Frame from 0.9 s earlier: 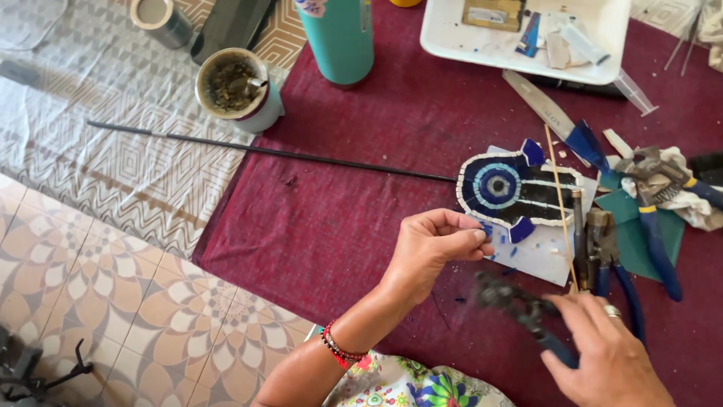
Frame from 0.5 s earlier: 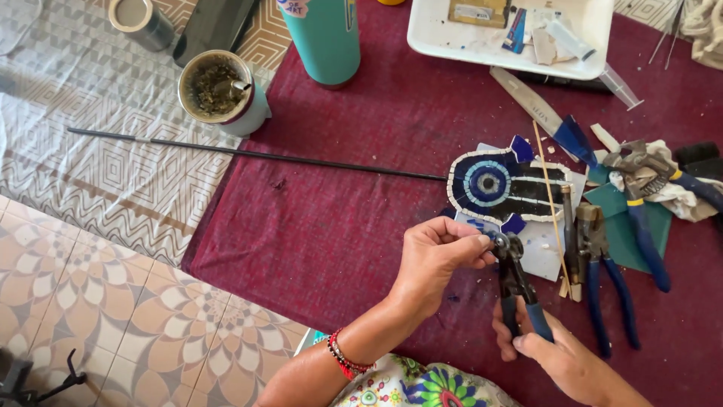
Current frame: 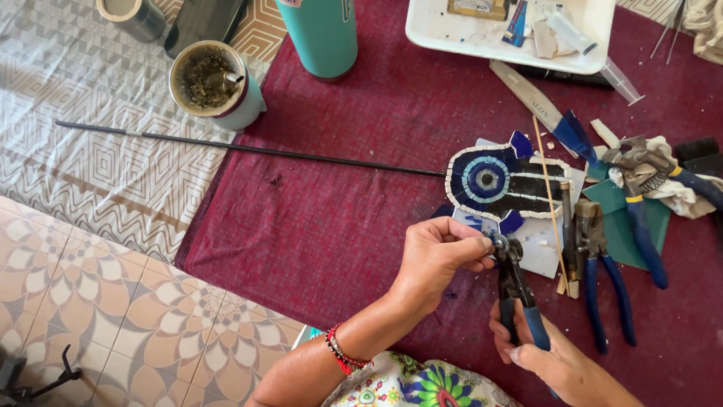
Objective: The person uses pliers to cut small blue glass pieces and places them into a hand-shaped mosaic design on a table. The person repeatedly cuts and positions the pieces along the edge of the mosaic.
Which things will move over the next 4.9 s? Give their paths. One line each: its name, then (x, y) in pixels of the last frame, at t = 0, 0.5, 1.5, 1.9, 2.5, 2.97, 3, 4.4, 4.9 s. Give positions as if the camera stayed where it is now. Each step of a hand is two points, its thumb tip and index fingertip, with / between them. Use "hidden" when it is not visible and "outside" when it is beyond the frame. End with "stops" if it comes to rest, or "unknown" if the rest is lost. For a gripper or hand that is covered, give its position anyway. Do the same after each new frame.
wheeled glass nippers with blue handles: (512, 283) (506, 286) (475, 305) stops
small light blue glass piece: (493, 240) (486, 247) (474, 229) (499, 264) (505, 217) (496, 199) stops
left hand: (490, 242)/(480, 244) (483, 247)/(473, 248) (474, 231)/(473, 229) (477, 253)/(486, 248) (476, 230)/(473, 208) (450, 218)/(455, 210) stops
right hand: (514, 348)/(491, 324) (506, 352)/(493, 341) (488, 340)/(507, 282) (507, 286)/(499, 274) (505, 224)/(508, 220) (496, 197)/(493, 194) (496, 197)/(493, 193) (503, 192)/(492, 185) (509, 189)/(491, 186)

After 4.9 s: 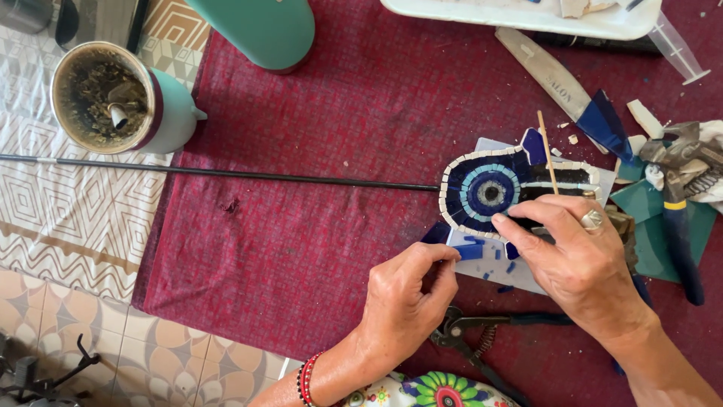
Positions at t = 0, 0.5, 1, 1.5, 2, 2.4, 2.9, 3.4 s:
small light blue glass piece: (505, 214) (504, 215) (506, 213) (522, 209) stops
left hand: (445, 262)/(453, 256) (446, 262)/(453, 256) (445, 262)/(453, 256) (442, 261)/(452, 257) (446, 258)/(455, 255) (448, 260)/(457, 258) (448, 260)/(458, 258) (435, 252)/(439, 250)
right hand: (518, 219)/(495, 217) (514, 224)/(495, 221) (510, 224)/(496, 219) (499, 241)/(494, 232) (535, 239)/(508, 230) (511, 238)/(503, 232) (526, 235)/(502, 230) (507, 267)/(536, 233)

